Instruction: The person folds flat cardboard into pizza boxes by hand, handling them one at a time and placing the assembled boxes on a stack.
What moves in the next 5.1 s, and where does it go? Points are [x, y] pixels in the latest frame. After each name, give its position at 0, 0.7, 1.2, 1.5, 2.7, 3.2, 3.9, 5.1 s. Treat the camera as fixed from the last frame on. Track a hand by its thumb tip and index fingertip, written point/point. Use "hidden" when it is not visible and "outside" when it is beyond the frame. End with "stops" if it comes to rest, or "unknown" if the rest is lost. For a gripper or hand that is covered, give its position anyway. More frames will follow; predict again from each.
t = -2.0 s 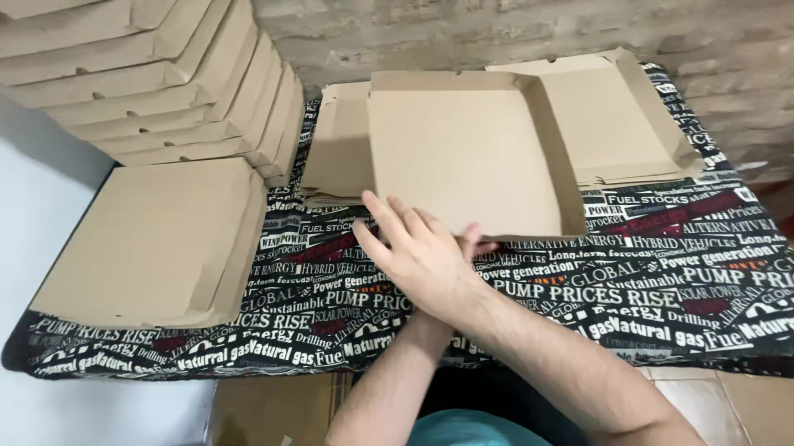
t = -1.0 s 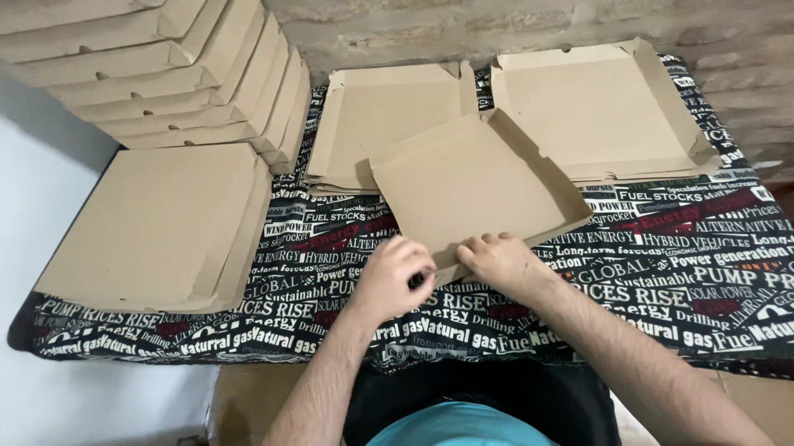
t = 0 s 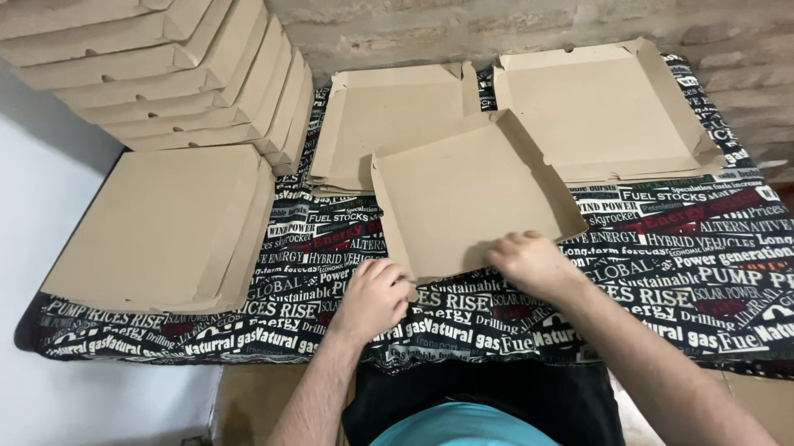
brown cardboard pizza box lid: [471, 198] [469, 198] [476, 202] [480, 201] [462, 194] [454, 197] [484, 202] [473, 191]
left hand: [406, 297]/[407, 295] [460, 271]/[476, 248] [446, 305]/[439, 254] [447, 301]/[442, 297] [389, 284]/[388, 279] [454, 266]/[458, 264] [444, 297]/[438, 295] [428, 282]/[424, 243]
right hand: [497, 263]/[493, 261] [479, 295]/[477, 291] [493, 277]/[498, 266] [478, 290]/[482, 277] [533, 245]/[535, 246] [473, 295]/[469, 279] [462, 290]/[465, 283] [509, 262]/[508, 263]

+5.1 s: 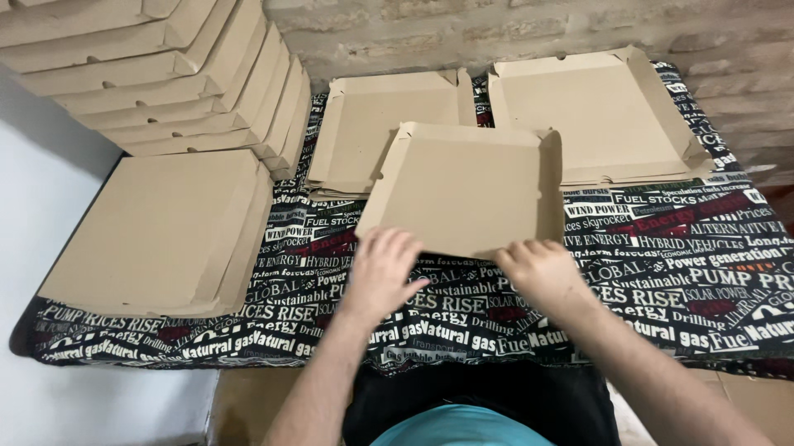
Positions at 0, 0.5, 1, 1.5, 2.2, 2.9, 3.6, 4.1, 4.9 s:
brown cardboard pizza box lid: [469, 193] [442, 200] [462, 200] [459, 212] [458, 191] [620, 59] [589, 120] [589, 122] [514, 134]
left hand: [426, 284]/[422, 245] [421, 275]/[426, 274] [445, 301]/[434, 301] [409, 313]/[409, 311] [388, 263]/[383, 257] [389, 266]/[387, 261] [389, 269]/[387, 268] [388, 271]/[387, 270] [297, 269]/[291, 255]
right hand: [505, 264]/[504, 265] [491, 290]/[488, 266] [454, 291]/[452, 284] [468, 285]/[469, 281] [487, 220]/[472, 211] [606, 69]/[616, 66] [602, 174]/[584, 155] [590, 180]/[580, 155] [515, 289]/[516, 282]

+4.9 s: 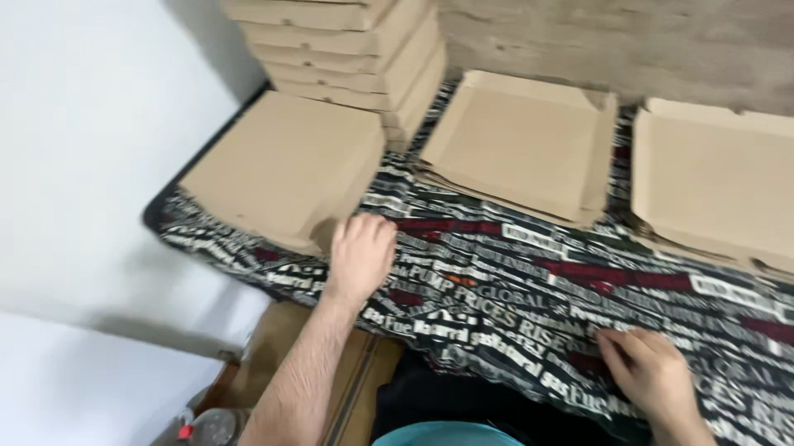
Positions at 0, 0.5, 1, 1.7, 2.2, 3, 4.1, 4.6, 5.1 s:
brown cardboard pizza box lid: [285, 164] [282, 163] [282, 162] [278, 154] [271, 146] [464, 244] [522, 243] [646, 225] outside
left hand: [390, 242]/[390, 227] [312, 242]/[310, 218] [295, 232]/[318, 219] [309, 208]/[297, 178] [240, 193]/[220, 192] [363, 285]/[363, 249] [415, 234]/[409, 216] [480, 245]/[467, 203] [452, 265]/[440, 240]
right hand: [600, 342]/[603, 336] [609, 339]/[613, 335] [609, 342]/[613, 338] [612, 343]/[616, 338] [614, 342]/[618, 339] [623, 334]/[602, 306] [623, 302]/[647, 275] [752, 330]/[781, 294] outside

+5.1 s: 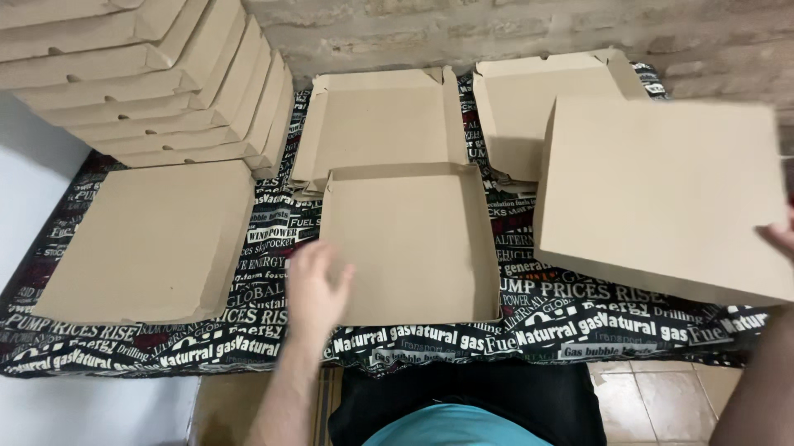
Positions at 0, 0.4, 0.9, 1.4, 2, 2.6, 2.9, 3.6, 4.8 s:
brown cardboard pizza box lid: [664, 196] [637, 214] stops
brown cardboard pizza box base tray: [409, 245] [407, 243] [386, 225] [419, 201] [414, 197] [413, 195] [413, 195] [392, 195] [392, 188]
left hand: [351, 266]/[333, 245] [448, 323]/[462, 313] [441, 316]/[438, 338] [398, 320]/[385, 270] [383, 296]/[381, 293] [386, 294]/[383, 290] [377, 300]/[373, 298] [380, 294]/[363, 255] [359, 279]/[357, 277]
right hand: [753, 217]/[758, 202] [719, 233]/[763, 226] [495, 247]/[457, 245] [422, 267]/[430, 265] [404, 283]/[416, 278] [400, 285]/[404, 283] [400, 283]/[404, 282] [453, 250]/[451, 253] [436, 235]/[440, 237]

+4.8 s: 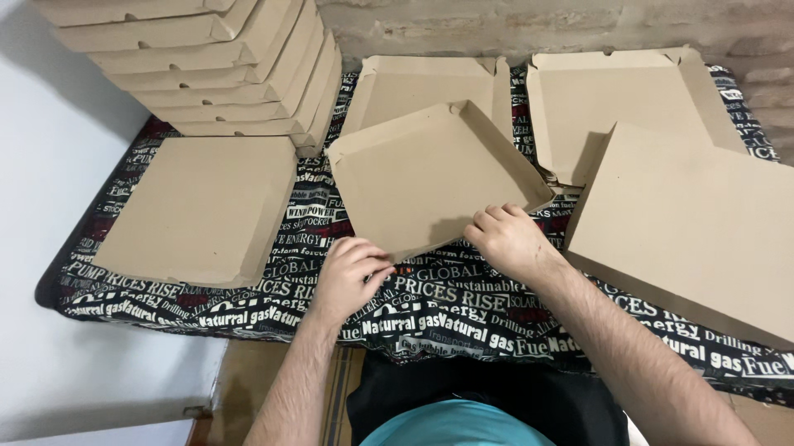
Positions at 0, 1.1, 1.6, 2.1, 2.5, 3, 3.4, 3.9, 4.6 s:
left hand: [391, 268]/[389, 265] [354, 238]/[353, 231] [437, 275]/[431, 270] [432, 276]/[429, 272] [417, 289]/[415, 288] [384, 272]/[386, 269] [424, 245]/[432, 230] [393, 235]/[397, 219] [437, 269]/[432, 266]
right hand: [472, 231]/[476, 234] [482, 243]/[471, 234] [448, 258]/[459, 250] [438, 260]/[450, 259] [441, 257]/[450, 256] [498, 222]/[501, 218] [446, 247]/[446, 245] [483, 232]/[486, 223] [447, 249]/[457, 246]

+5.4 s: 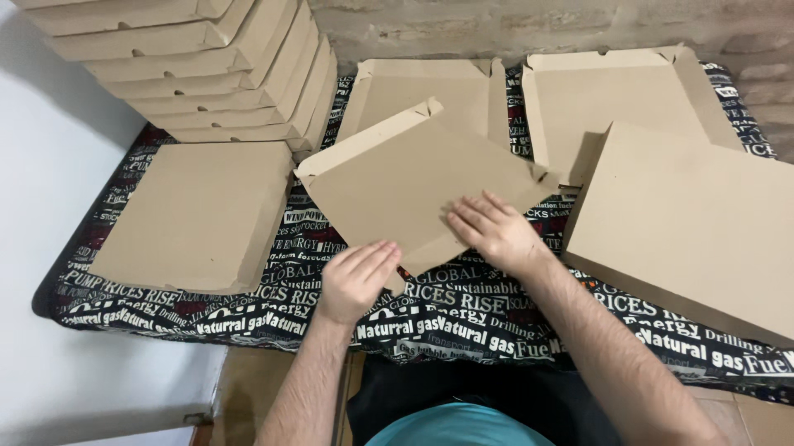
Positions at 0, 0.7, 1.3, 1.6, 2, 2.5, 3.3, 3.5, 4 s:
brown cardboard pizza box lid: [691, 225] [691, 225] [691, 225] [691, 225] [691, 225] [694, 221] [554, 179] [495, 189] [486, 195]
brown cardboard pizza box base tray: [422, 188] [421, 142] [414, 122] [412, 121] [438, 106] stops
left hand: [395, 262]/[400, 255] [364, 251]/[361, 247] [366, 256]/[365, 258] [367, 256]/[365, 257] [369, 256]/[367, 259] [584, 278]/[573, 225] [526, 247]/[489, 207] [466, 246]/[440, 227] [402, 213]/[360, 202]
right hand: [454, 229]/[442, 219] [418, 180]/[413, 176] [401, 177]/[395, 169] [385, 201]/[391, 171] [477, 281]/[475, 249] [756, 312]/outside [434, 256]/[424, 217] [451, 290]/[454, 232] [502, 276]/[506, 271]

